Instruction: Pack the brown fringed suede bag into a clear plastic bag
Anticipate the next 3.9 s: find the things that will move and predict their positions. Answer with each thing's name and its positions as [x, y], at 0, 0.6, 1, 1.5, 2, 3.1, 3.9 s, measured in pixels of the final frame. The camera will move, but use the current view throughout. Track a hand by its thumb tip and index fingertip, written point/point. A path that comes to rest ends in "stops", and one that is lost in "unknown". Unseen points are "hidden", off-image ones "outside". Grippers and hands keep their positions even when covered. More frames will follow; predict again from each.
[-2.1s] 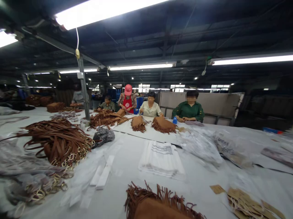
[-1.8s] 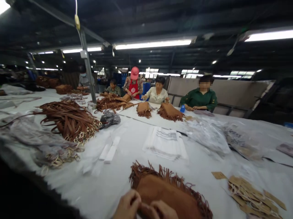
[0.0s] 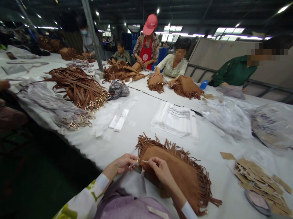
kraft paper hang tag with string: [163, 192] [156, 188] [152, 179] [151, 177] [151, 177] [141, 168] hidden
left hand: [138, 165]/[140, 163] [137, 165]/[140, 163] [138, 149]/[137, 151] [143, 156]/[142, 155] [142, 157]/[143, 158] [137, 153]/[137, 149] [141, 160]/[147, 154]
right hand: [149, 160]/[149, 165] [141, 159]/[139, 164] [142, 155]/[140, 157] [142, 153]/[142, 157] [142, 153]/[142, 157] [149, 172]/[141, 167] [143, 154]/[140, 158]

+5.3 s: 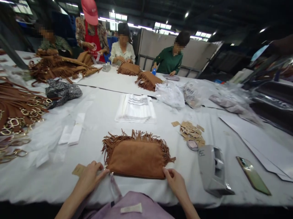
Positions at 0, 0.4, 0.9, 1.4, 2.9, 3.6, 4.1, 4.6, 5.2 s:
brown fringed suede bag: [137, 158] [138, 157] [140, 158] [138, 153] hidden [137, 168] [145, 153] [140, 151] [140, 152]
kraft paper hang tag with string: [79, 170] hidden hidden hidden hidden hidden hidden hidden [109, 185]
left hand: [108, 170]/[102, 172] [110, 165]/[107, 168] [107, 157]/[111, 176] [118, 157]/[121, 156] unknown
right hand: [165, 168]/[166, 174] [162, 168]/[164, 171] [162, 167]/[163, 168] [158, 161]/[157, 156] unknown

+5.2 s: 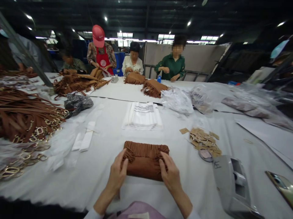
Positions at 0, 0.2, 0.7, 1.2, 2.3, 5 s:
brown fringed suede bag: [145, 161] [145, 160] [146, 162] [146, 162] [145, 161] [159, 150]
left hand: [125, 159]/[125, 149] [120, 159]/[121, 151] [103, 193]/[112, 180] [103, 196]/[116, 189] [132, 177]/[133, 176] unknown
right hand: [161, 162]/[160, 152] [156, 159]/[157, 151] [118, 199]/[113, 187] [134, 186]/[124, 186] [141, 172]/[137, 169] [190, 129]/[187, 129]

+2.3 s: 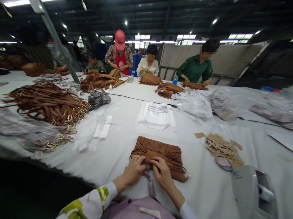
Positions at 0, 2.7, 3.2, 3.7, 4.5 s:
brown fringed suede bag: [157, 158] [171, 150] [165, 153] [159, 157] [159, 157]
small translucent packet: hidden hidden hidden [197, 133] [147, 147]
right hand: [153, 166]/[149, 163] [207, 134]/[204, 133] [201, 119]/[201, 122] [198, 130]/[196, 132] [163, 153]/[156, 149]

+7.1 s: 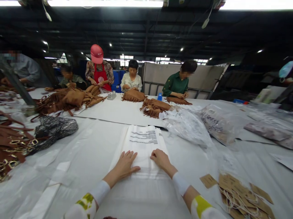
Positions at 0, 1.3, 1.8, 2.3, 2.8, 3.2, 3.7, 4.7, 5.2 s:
clear plastic bag with printed text: [142, 150] [143, 149] [144, 181] [141, 192] [140, 203] outside outside outside outside
left hand: [139, 167]/[137, 153] [121, 145]/[117, 151] [104, 208]/[106, 211] outside outside outside outside outside outside
right hand: [153, 157]/[153, 157] [174, 159]/[176, 164] outside outside outside outside outside outside outside

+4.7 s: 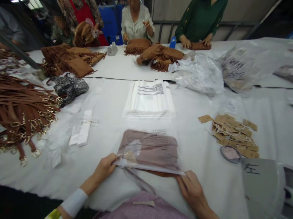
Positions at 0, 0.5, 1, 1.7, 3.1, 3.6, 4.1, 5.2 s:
brown fringed suede bag: [149, 153] [144, 161] [147, 157] [140, 153] hidden hidden [142, 160] [150, 154]
kraft paper hang tag with string: [130, 158] [125, 175] [129, 168] [122, 161] hidden hidden [123, 168] [133, 162]
small translucent packet: [133, 148] [127, 158] [130, 152] [125, 144] hidden hidden [127, 149] [135, 146]
clear plastic bag with printed text: [149, 149] [147, 156] [149, 153] [143, 150] hidden hidden [142, 155] [147, 157]
left hand: [114, 161]/[114, 164] [111, 176]/[113, 181] [120, 156]/[123, 155] [109, 159]/[106, 162] unknown
right hand: [178, 177]/[178, 179] [180, 186]/[175, 181] [177, 162]/[175, 162] [178, 183]/[174, 176] unknown

